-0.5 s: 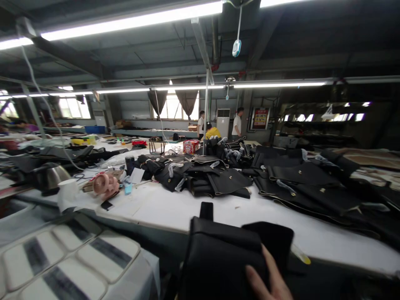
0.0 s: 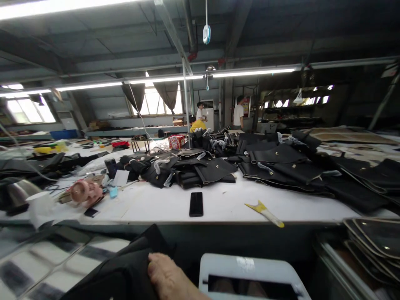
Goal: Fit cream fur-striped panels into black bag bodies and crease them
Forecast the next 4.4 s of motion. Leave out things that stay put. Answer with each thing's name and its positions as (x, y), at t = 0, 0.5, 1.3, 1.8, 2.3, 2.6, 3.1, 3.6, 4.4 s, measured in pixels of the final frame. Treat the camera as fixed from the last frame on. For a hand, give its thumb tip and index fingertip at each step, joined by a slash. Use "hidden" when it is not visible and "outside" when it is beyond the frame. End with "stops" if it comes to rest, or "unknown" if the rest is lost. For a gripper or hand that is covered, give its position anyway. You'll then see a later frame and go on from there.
black bag body with studded base: (116, 273) outside outside outside outside outside outside outside outside
right hand: (150, 267)/(151, 254) outside/(123, 286) outside/(174, 292) (204, 293)/(207, 283) unknown

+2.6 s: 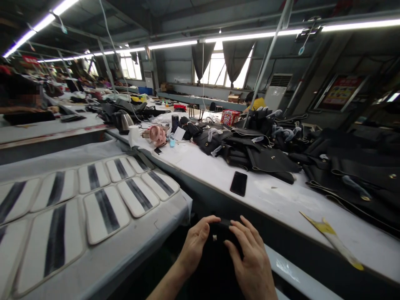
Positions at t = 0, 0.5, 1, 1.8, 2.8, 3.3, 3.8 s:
black bag body with studded base: (217, 262) (212, 290) outside (218, 286) (135, 294) (162, 259) (179, 264)
left hand: (207, 223)/(219, 223) (234, 248)/(244, 235) (227, 231)/(233, 227) (216, 224)/(222, 222) (162, 264)/(162, 245) outside/(146, 256) (161, 266)/(160, 275)
right hand: (232, 241)/(228, 229) (238, 254)/(231, 261) outside (241, 242)/(245, 232) unknown

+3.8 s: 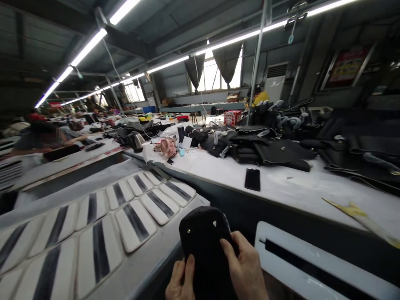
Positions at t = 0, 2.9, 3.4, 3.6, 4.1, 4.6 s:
flat black leather bag body with gold clasp: (283, 152) (283, 152) (283, 152) (283, 152) (283, 152) (271, 144)
left hand: (192, 257)/(193, 267) outside/(352, 280) (232, 213)/(230, 214) (232, 200)/(232, 200) (241, 175)/(234, 168) (241, 174)/(234, 169)

